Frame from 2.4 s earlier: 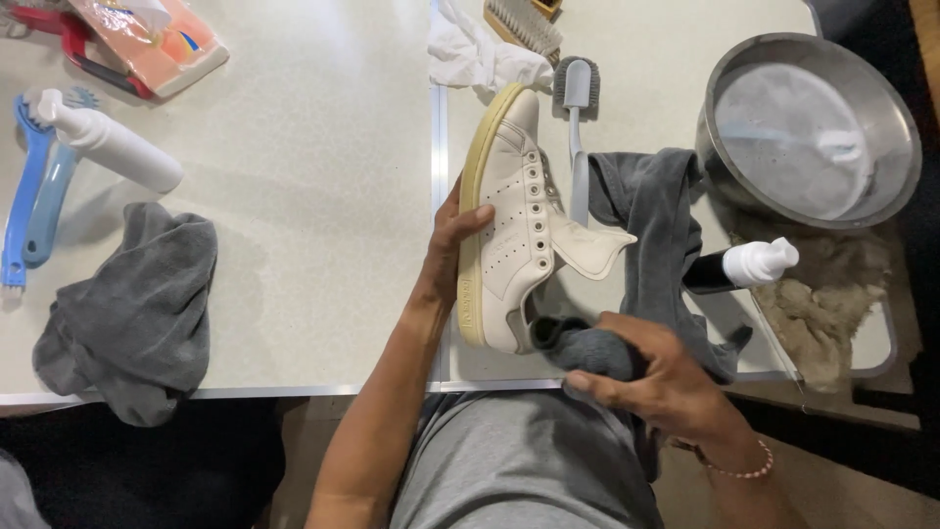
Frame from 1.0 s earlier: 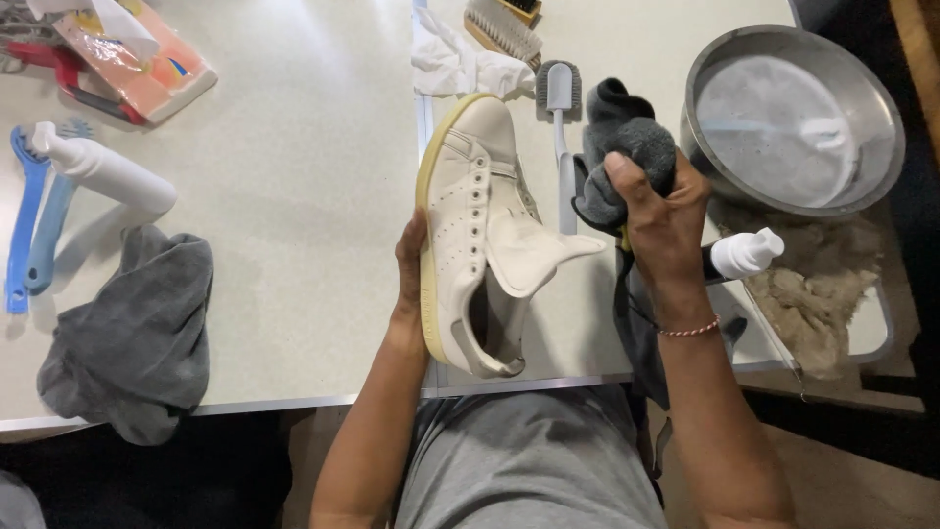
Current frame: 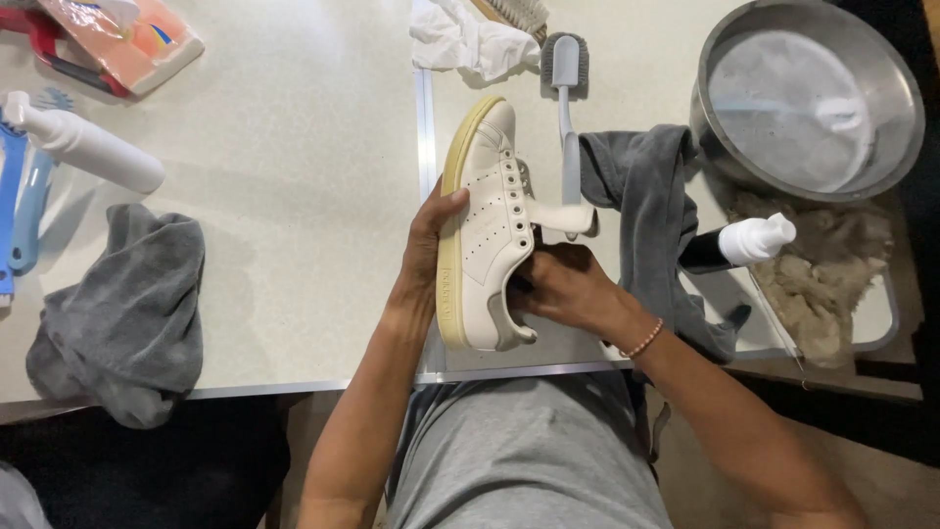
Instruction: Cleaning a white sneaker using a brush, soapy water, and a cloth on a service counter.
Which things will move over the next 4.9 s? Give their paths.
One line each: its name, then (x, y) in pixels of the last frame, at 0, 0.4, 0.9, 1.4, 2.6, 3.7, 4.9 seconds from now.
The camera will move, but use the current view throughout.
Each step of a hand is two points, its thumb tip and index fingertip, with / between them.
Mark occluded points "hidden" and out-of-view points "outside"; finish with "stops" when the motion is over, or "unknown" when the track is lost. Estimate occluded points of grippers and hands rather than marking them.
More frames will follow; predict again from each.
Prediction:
white sneaker: (485, 232) (483, 237) (427, 255) (393, 272) (406, 275) (414, 274) (400, 263)
dark gray cloth with yellow lining: (526, 272) (523, 279) (591, 173) (472, 124) (495, 127) (467, 120) (467, 120)
gray towel: (654, 220) (654, 220) (654, 220) (654, 220) (654, 220) (642, 238) (567, 270)
left hand: (468, 189)/(470, 152) (469, 194)/(473, 152) (386, 222)/(428, 195) (341, 251)/(385, 213) (356, 251)/(396, 218) (363, 250)/(405, 211) (350, 240)/(385, 196)
right hand: (504, 299)/(522, 287) (512, 304)/(524, 277) (582, 189)/(571, 124) (496, 181)/(491, 102) (535, 81)/(523, 72) (687, 203)/(673, 203) (539, 253)/(537, 248)

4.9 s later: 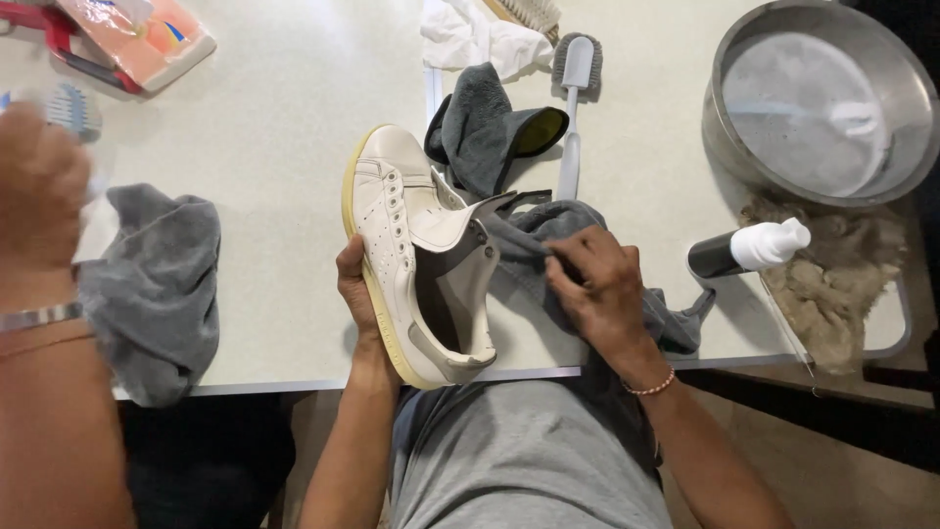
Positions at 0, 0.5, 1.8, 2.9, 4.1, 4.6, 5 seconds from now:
white sneaker: (411, 262) (451, 247) (479, 260) (471, 247) (470, 252) (472, 265) (465, 262)
gray towel: (580, 272) (559, 293) (604, 280) (589, 273) (561, 299) (561, 304) (554, 303)
left hand: (362, 238)/(398, 194) (413, 224)/(455, 192) (446, 229)/(490, 204) (441, 225)/(476, 201) (440, 215)/(489, 191) (444, 237)/(481, 221) (440, 232)/(476, 215)
right hand: (552, 254)/(550, 249) (583, 335)/(524, 298) (525, 327)/(514, 312) (512, 330)/(513, 290) (533, 276)/(557, 243) (521, 96)/(580, 116) (519, 192)/(536, 155)

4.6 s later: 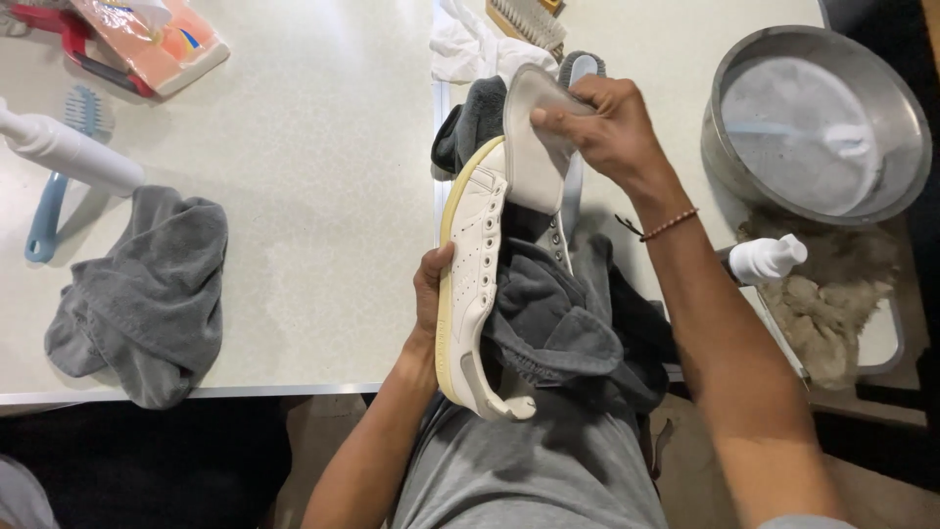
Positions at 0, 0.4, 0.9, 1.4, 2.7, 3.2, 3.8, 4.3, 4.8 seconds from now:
white sneaker: (479, 276) (472, 274) (477, 266) (467, 263) (469, 260) (480, 257) (471, 232) (505, 240) (499, 239)
gray towel: (566, 316) (558, 315) (593, 295) (562, 294) (588, 283) (593, 278) (592, 271) (621, 303) (624, 313)
left hand: (453, 249)/(488, 233) (449, 243)/(483, 227) (450, 241)/(493, 227) (437, 241)/(479, 220) (441, 254)/(484, 227) (444, 242)/(495, 228) (442, 223)/(474, 198) (472, 226)/(490, 195) (466, 224)/(486, 190)
right hand: (530, 115)/(587, 135) (529, 207)/(545, 172) (515, 268)/(509, 267) (519, 360)/(521, 296) (486, 311)/(461, 267) (500, 318)/(496, 302) (480, 246)/(479, 260) (575, 173)/(488, 203) (561, 277)/(543, 247)

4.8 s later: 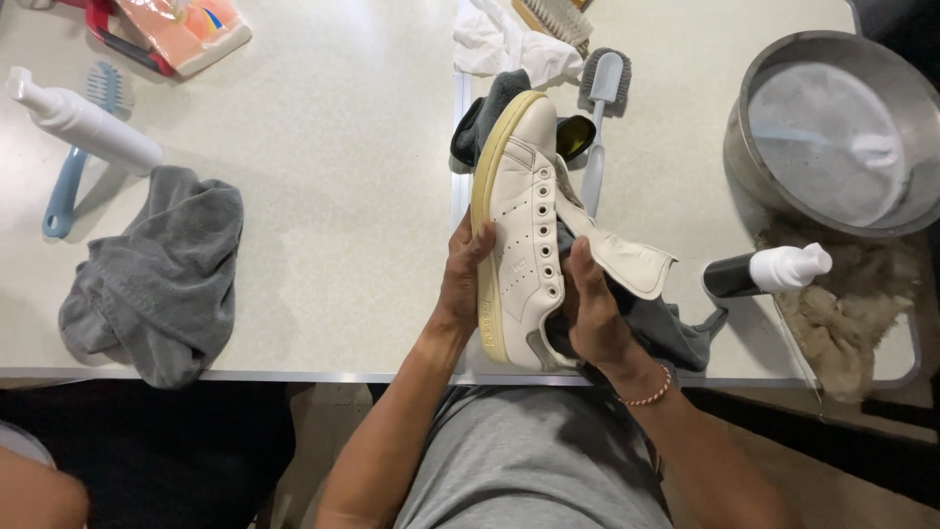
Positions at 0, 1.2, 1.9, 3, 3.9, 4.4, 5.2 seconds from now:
white sneaker: (519, 235) (544, 247) (544, 248) (571, 255) (564, 258) (554, 240) (531, 253)
gray towel: (639, 316) (655, 332) (640, 320) (612, 328) (573, 351) (575, 354) (543, 380)
left hand: (487, 218)/(506, 185) (516, 214)/(535, 188) (514, 199)/(526, 184) (507, 400)/(516, 179) (537, 241)/(546, 161) (534, 186)/(541, 156) (507, 142)/(535, 131)
right hand: (577, 277)/(559, 246) (580, 268)/(570, 219) (557, 326)/(547, 288) (592, 318)/(595, 247) (591, 299)/(622, 274) (556, 276)/(538, 245) (600, 282)/(525, 270)

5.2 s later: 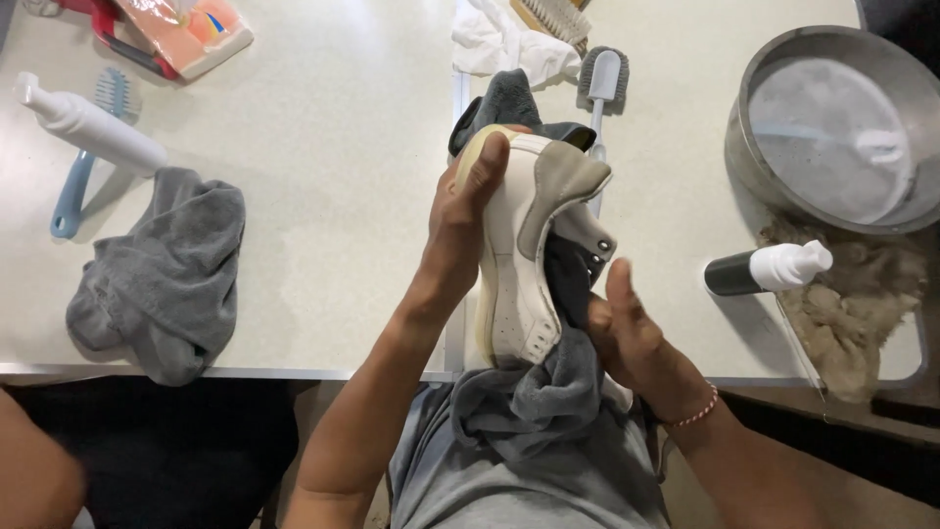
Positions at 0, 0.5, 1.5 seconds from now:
white sneaker: (526, 247) (526, 239) (558, 276)
gray towel: (540, 375) (521, 394) (517, 436)
left hand: (500, 134)/(530, 125) (490, 112)/(511, 147) (557, 237)/(568, 193)
right hand: (597, 277)/(522, 265) (535, 347)/(547, 360) (577, 350)/(554, 350)

